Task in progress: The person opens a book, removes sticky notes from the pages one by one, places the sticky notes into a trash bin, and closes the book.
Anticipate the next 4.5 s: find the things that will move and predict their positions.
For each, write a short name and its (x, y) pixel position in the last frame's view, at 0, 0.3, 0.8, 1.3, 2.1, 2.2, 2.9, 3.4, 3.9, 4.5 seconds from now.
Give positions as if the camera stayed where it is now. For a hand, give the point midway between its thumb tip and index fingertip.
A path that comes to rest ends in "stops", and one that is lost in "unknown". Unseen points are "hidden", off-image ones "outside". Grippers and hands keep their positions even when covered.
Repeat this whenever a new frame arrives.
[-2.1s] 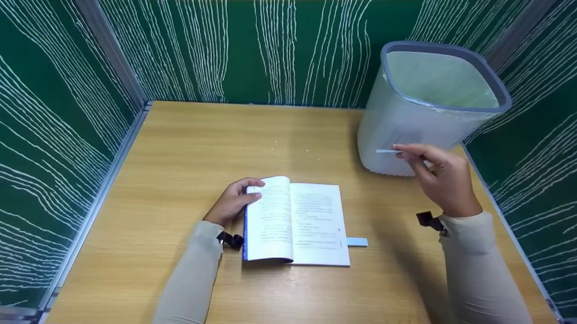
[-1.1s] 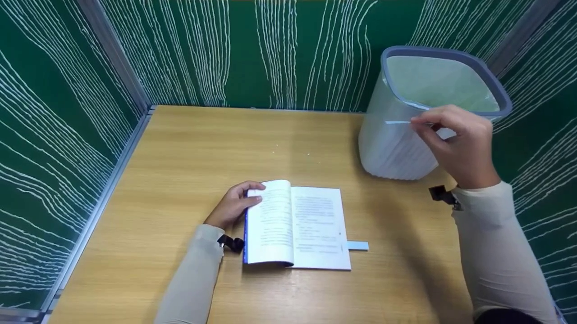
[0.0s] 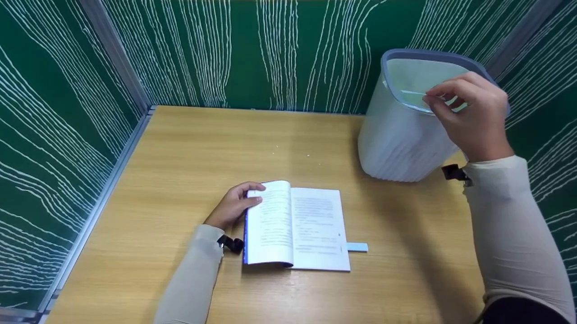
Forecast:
right hand: (438, 93) (440, 91) (440, 88) (438, 88) (437, 89) (437, 89) (439, 86) (410, 124) (373, 179) (359, 218)

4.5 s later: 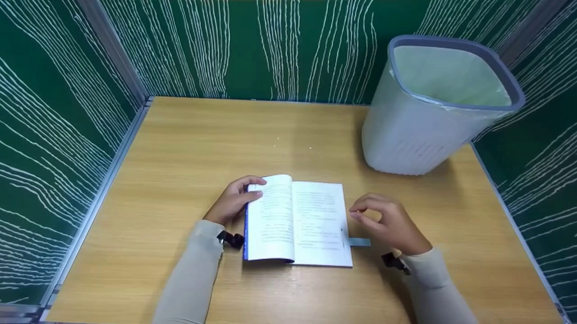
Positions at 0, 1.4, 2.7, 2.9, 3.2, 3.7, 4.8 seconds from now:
yellow-green sticky note: hidden hidden (314, 233) (314, 233) (317, 231) (315, 222) (334, 210)
right hand: (363, 214) (357, 231) (307, 234) (315, 234) (319, 232) (330, 227) (356, 206)

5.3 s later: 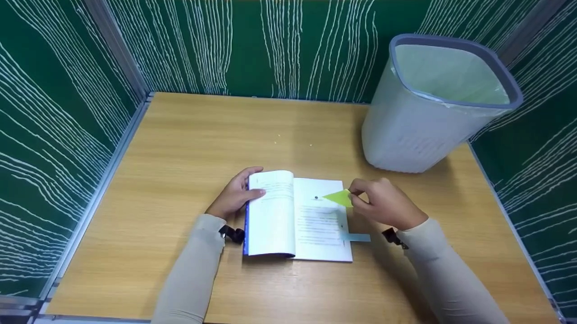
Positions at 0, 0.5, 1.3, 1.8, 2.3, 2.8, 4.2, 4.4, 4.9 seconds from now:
yellow-green sticky note: (340, 198) (345, 184) (357, 157) (364, 139) (374, 121) (381, 106) (419, 76) (420, 76) (422, 80)
right hand: (362, 196) (365, 184) (379, 164) (389, 146) (397, 129) (404, 114) (441, 80) stops

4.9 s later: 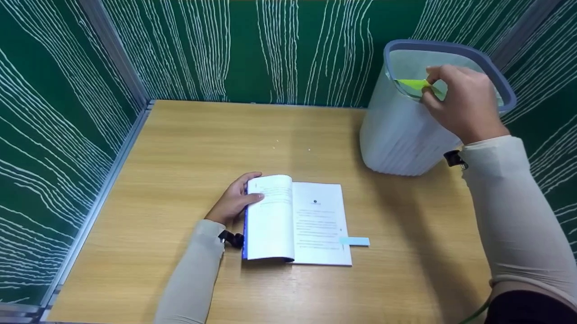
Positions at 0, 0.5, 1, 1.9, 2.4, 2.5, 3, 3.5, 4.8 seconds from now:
right hand: (436, 84) (438, 81) (426, 108) (369, 214) (367, 236) (367, 238) (368, 240) (369, 244) (377, 235)

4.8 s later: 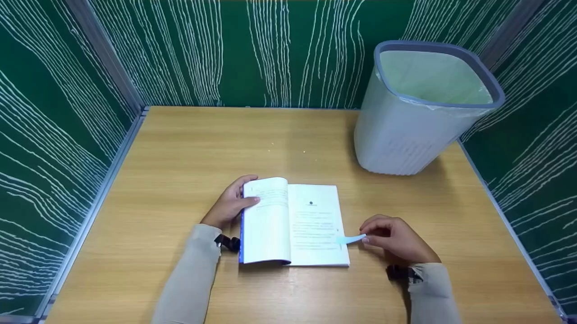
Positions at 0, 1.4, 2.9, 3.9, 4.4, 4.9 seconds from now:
light blue sticky note strip: (352, 239) (351, 234) (348, 232) (371, 203) (381, 171) (392, 151)
right hand: (373, 235) (375, 226) (362, 232) (386, 206) (401, 173) (413, 155)

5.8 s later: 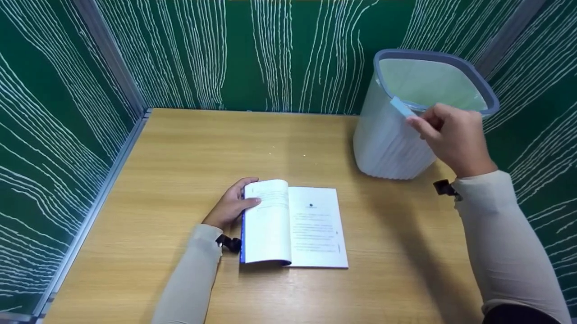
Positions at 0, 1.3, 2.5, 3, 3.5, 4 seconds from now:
light blue sticky note strip: (402, 108) (412, 74) hidden hidden hidden hidden
right hand: (424, 123) (432, 90) (421, 95) (364, 189) (343, 208) (349, 200)

